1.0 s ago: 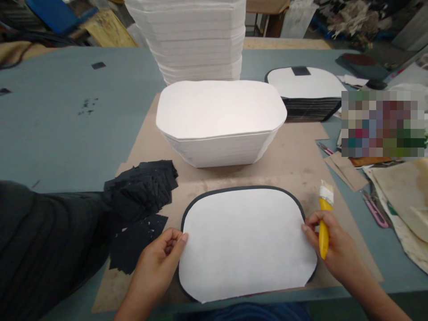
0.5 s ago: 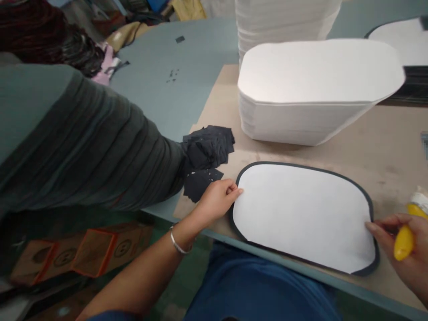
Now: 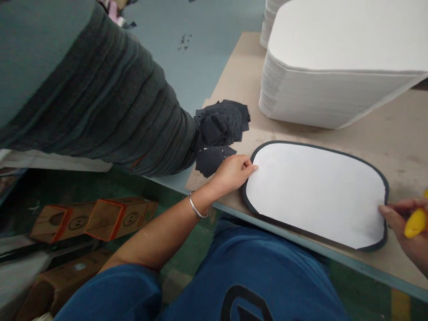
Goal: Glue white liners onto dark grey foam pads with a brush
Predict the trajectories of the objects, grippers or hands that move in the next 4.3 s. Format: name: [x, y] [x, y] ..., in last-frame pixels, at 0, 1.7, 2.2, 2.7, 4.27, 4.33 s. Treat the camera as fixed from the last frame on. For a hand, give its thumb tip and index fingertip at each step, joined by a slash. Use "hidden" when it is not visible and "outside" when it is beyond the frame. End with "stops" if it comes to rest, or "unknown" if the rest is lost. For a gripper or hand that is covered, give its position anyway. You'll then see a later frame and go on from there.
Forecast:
yellow-handled glue brush: [418, 220] [361, 151] [348, 169] [333, 189] [387, 183] [380, 187]
white oval liner: [314, 193] [307, 188] stops
small black fabric patch: hidden hidden hidden [218, 154] [314, 158] [314, 158]
left hand: [256, 167]/[248, 174] [282, 178]/[283, 173] [213, 165]/[214, 159] [211, 166]/[216, 168] [322, 160]/[322, 159] [328, 171]/[325, 167]
right hand: [380, 211]/[398, 212] [343, 143]/[339, 154] unknown

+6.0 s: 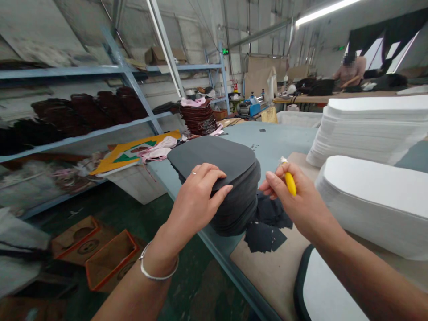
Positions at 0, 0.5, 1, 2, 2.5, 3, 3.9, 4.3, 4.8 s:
yellow-handled glue brush: [289, 179] [298, 180] [270, 149] hidden hidden outside outside outside outside
dark grey oval foam pad: [211, 158] [218, 159] [218, 161] [319, 158] [364, 264] outside outside outside outside
left hand: [229, 184]/[227, 182] [244, 185]/[246, 190] [263, 204]/[268, 198] [237, 155]/[252, 144] [306, 234]/[313, 217] [328, 277]/[312, 280] [322, 272]/[303, 276] [313, 262]/[299, 250] [309, 251]/[300, 241]
right hand: [265, 172]/[275, 179] [273, 168]/[284, 177] [266, 160]/[267, 150] unknown

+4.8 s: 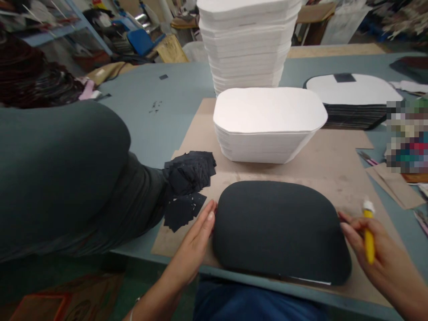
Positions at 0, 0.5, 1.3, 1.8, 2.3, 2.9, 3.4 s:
yellow-handled glue brush: [368, 234] [342, 36] [234, 54] [321, 53] [342, 76] [356, 91] [363, 73]
dark grey oval foam pad: [280, 232] [273, 222] stops
left hand: [209, 214]/[211, 201] [279, 159]/[280, 137] [281, 150]/[276, 134] [281, 150]/[277, 134] [266, 92]/[262, 114] [263, 93]/[253, 116] [263, 108]/[253, 116]
right hand: [342, 232]/[350, 231] [272, 42]/[279, 69] [225, 62]/[228, 59] [307, 63]/[308, 65] [317, 89]/[324, 93] [338, 101]/[333, 105] [339, 77]/[343, 83]

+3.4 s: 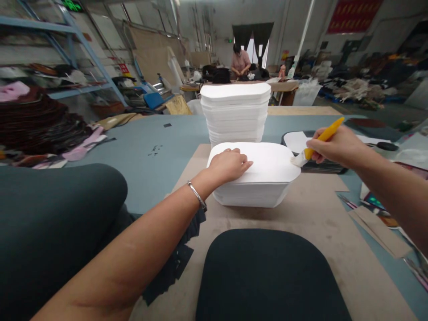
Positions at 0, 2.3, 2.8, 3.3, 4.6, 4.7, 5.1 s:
yellow-handled glue brush: [319, 141] hidden hidden [388, 274] [372, 302] [371, 304] [380, 298]
white oval liner: [255, 161] [201, 113] [240, 165] [280, 218] [275, 296] [275, 296] [284, 299]
left hand: [249, 162]/[243, 167] [178, 61]/[169, 67] unknown

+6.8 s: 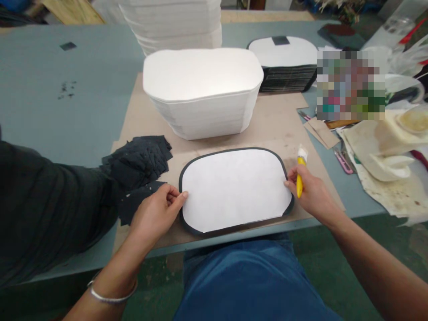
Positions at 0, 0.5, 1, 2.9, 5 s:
yellow-handled glue brush: [300, 174] [301, 168] [250, 167] [238, 184] [119, 165]
small black fabric patch: hidden hidden hidden [85, 216] [188, 189]
left hand: [188, 192]/[179, 197] [238, 188]/[236, 166] [235, 187]/[232, 164] [138, 216]/[144, 214] unknown
right hand: [287, 181]/[290, 179] [279, 179]/[281, 175] [240, 179]/[241, 175] [222, 196]/[226, 192] [69, 187]/[118, 176]

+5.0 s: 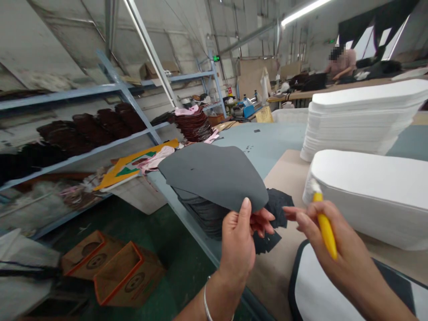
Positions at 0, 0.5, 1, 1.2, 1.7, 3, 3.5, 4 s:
yellow-handled glue brush: [323, 221] outside outside hidden outside hidden hidden hidden
dark grey oval foam pad: [214, 174] [314, 233] outside outside outside outside stops
left hand: [248, 198]/[268, 219] [232, 208]/[250, 215] [325, 267]/[318, 255] [322, 270]/[304, 275] [307, 263]/[291, 269] unknown

